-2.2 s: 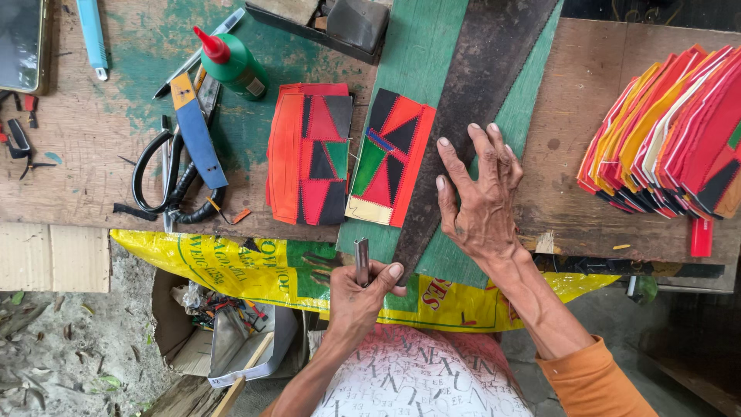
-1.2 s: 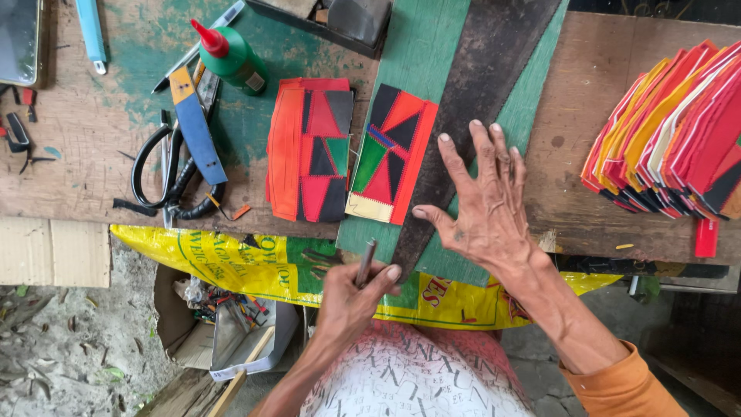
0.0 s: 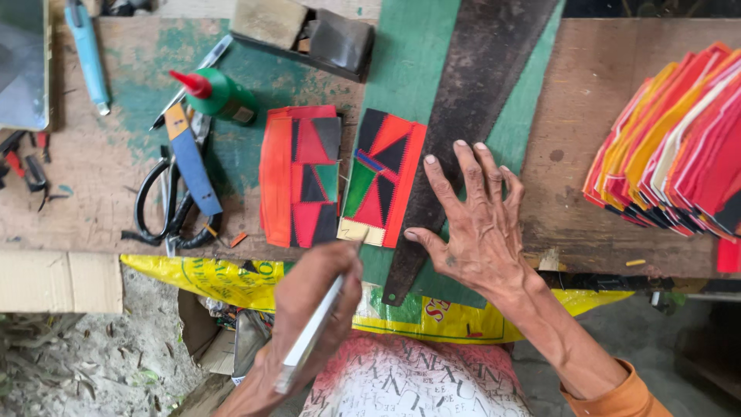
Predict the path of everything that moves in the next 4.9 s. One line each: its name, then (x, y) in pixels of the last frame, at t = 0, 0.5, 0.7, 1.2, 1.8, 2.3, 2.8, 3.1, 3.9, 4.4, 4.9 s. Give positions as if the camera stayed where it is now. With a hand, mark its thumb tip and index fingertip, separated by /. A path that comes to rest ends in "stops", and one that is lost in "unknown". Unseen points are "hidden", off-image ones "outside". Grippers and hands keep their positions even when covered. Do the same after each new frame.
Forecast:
silver metal craft knife: (317, 321) (381, 204) (382, 204) (396, 210) (402, 216) (385, 299) (381, 304) (365, 258) (391, 212) (404, 209) (405, 222)
left hand: (358, 263)/(354, 248) (407, 172)/(404, 159) (410, 171)/(405, 158) (424, 174)/(414, 168) (428, 180)/(415, 179) (404, 256)/(399, 245) (399, 262)/(394, 252) (394, 218)/(391, 203) (418, 179)/(412, 166) (429, 175)/(416, 176) (429, 187)/(418, 186)
right hand: (410, 235)/(430, 159) (418, 234)/(432, 157) (419, 234)/(432, 157) (423, 233)/(430, 160) (424, 236)/(432, 159) (422, 237)/(431, 164) (419, 238)/(428, 163) (416, 239)/(426, 165) (422, 238)/(429, 165) (426, 234)/(433, 160) (427, 234)/(432, 162)

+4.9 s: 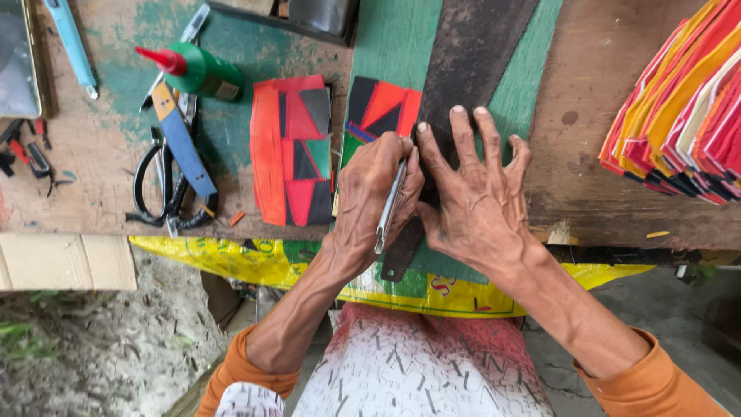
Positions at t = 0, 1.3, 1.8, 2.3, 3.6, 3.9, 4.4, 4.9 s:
rusty hand saw blade: (461, 80) (451, 83) (457, 72) (455, 75) (472, 109) stops
silver metal craft knife: (394, 198) (373, 283) (378, 192) (393, 195) (290, 321) (266, 321) (277, 304) (338, 258)
orange patchwork pouch panel with cream strip: (377, 125) (377, 125) (377, 125) (377, 125) (364, 174) (397, 175) (365, 234) (379, 228)
left hand: (419, 157)/(406, 157) (393, 242)/(386, 236) (404, 155)/(398, 138) (414, 150)/(403, 143) (310, 283)/(310, 273) (288, 278)/(289, 265) (300, 264)/(303, 245) (356, 221)/(344, 210)
right hand: (423, 208)/(423, 129) (414, 212)/(420, 131) (419, 212)/(421, 128) (424, 212)/(422, 130) (378, 153)/(383, 78) (449, 174)/(457, 157) (391, 205)/(408, 157) (410, 178)/(391, 155)

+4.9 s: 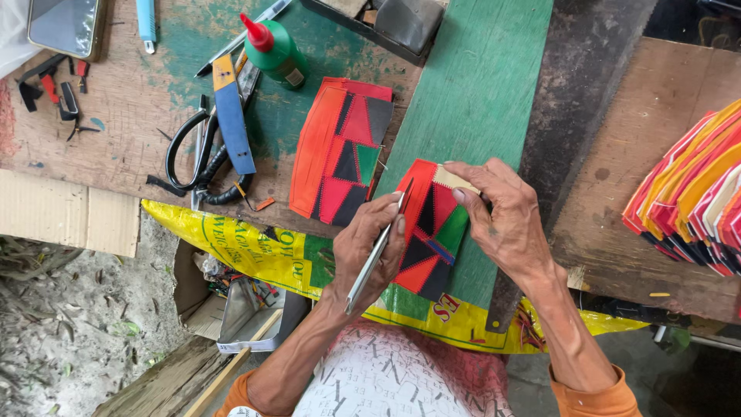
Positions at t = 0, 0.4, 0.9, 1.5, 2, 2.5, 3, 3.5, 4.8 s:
silver metal craft knife: (375, 253) (383, 260) (387, 260) (396, 264) (391, 254) (376, 268) (385, 257) (391, 258) (395, 262)
orange patchwork pouch panel with cream strip: (428, 229) (435, 222) (440, 220) (443, 221) (439, 227) (438, 229) (438, 225) (440, 222) (446, 221)
left hand: (400, 220)/(393, 207) (406, 226)/(400, 215) (407, 226)/(401, 215) (413, 222)/(408, 214) (410, 224)/(402, 215) (398, 230)/(397, 219) (409, 221)/(405, 212) (409, 226)/(404, 217) (413, 229)/(409, 222)
right hand: (459, 192)/(449, 166) (458, 195)/(451, 164) (458, 194)/(450, 165) (462, 196)/(430, 162) stops

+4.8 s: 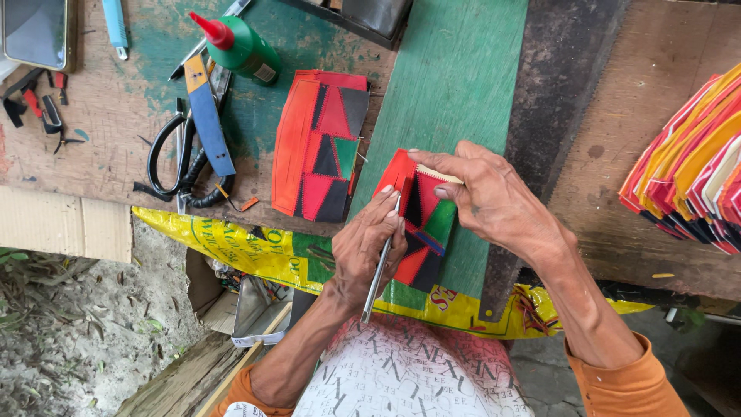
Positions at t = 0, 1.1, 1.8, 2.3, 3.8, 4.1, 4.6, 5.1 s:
silver metal craft knife: (382, 257) (396, 257) (382, 262) (384, 253) (363, 251) (369, 250) (372, 249) (380, 256)
left hand: (400, 222)/(393, 216) (407, 215)/(404, 205) (399, 222)/(394, 216) (402, 216)/(394, 210) (383, 216)/(375, 209) (389, 213)/(381, 209) (392, 211)/(383, 207) (396, 211)/(389, 208)

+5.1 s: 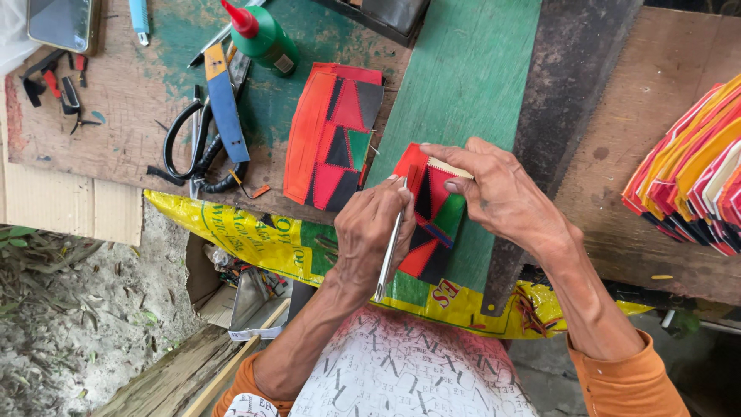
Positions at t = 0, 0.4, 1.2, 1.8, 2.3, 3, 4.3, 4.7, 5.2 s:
silver metal craft knife: (393, 243) (395, 239) (385, 243) (390, 244) (390, 239) (404, 232) (279, 255) (283, 241) (452, 269)
orange patchwork pouch panel with cream strip: (425, 214) (426, 213) (423, 213) (424, 215) (425, 214) (431, 214) (322, 154) (327, 139) (327, 139)
left hand: (409, 201)/(404, 197) (408, 209)/(401, 199) (410, 206)/(401, 201) (411, 205)/(404, 195) (413, 205)/(406, 195) (421, 196)/(410, 196) (312, 254)/(316, 231) (325, 245)/(328, 219) (424, 284)/(450, 288)
right hand: (456, 185)/(425, 147) (447, 184)/(424, 147) (451, 183)/(420, 145) (447, 183)/(424, 146) (449, 184)/(424, 146) (454, 180)/(428, 145) (373, 116)/(359, 63) (427, 130)/(416, 69) outside

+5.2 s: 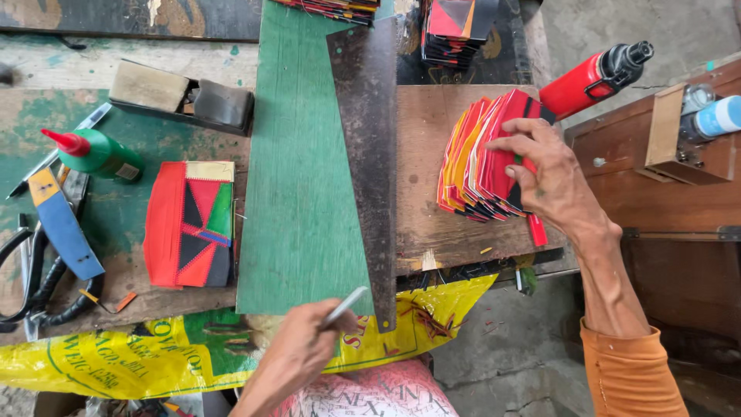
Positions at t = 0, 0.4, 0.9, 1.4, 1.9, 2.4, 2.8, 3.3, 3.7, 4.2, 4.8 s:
rusty hand saw blade: (370, 162) (369, 163) (294, 170) (252, 181) (256, 188) (294, 175) (320, 164) (315, 148) (311, 150) (291, 165) (291, 165)
silver metal craft knife: (344, 307) (345, 302) (187, 291) (102, 285) (133, 288) (245, 306) (280, 315) (274, 315) (276, 314) (280, 330) (261, 234)
red patchwork pouch panel with tan corner: (521, 148) (522, 151) (518, 167) (323, 226) (303, 217) (283, 205) stops
left hand: (325, 331)/(349, 324) (360, 323)/(369, 318) (238, 299)/(243, 303) (180, 290)/(186, 293) (201, 295)/(208, 295) (277, 313)/(286, 323) (305, 313)/(306, 329) (306, 307)/(307, 327) (305, 307)/(305, 331) (288, 334)/(285, 340) (210, 284)/(167, 248)
right hand: (514, 172)/(494, 147) (524, 151)/(540, 96) (547, 126)/(559, 116) (352, 267)/(355, 251) (314, 254)/(318, 242) (350, 244)/(351, 231) (321, 205)/(317, 176) (323, 199)/(317, 171) (323, 199)/(315, 172) (324, 203)/(318, 173) (301, 244)/(293, 245)

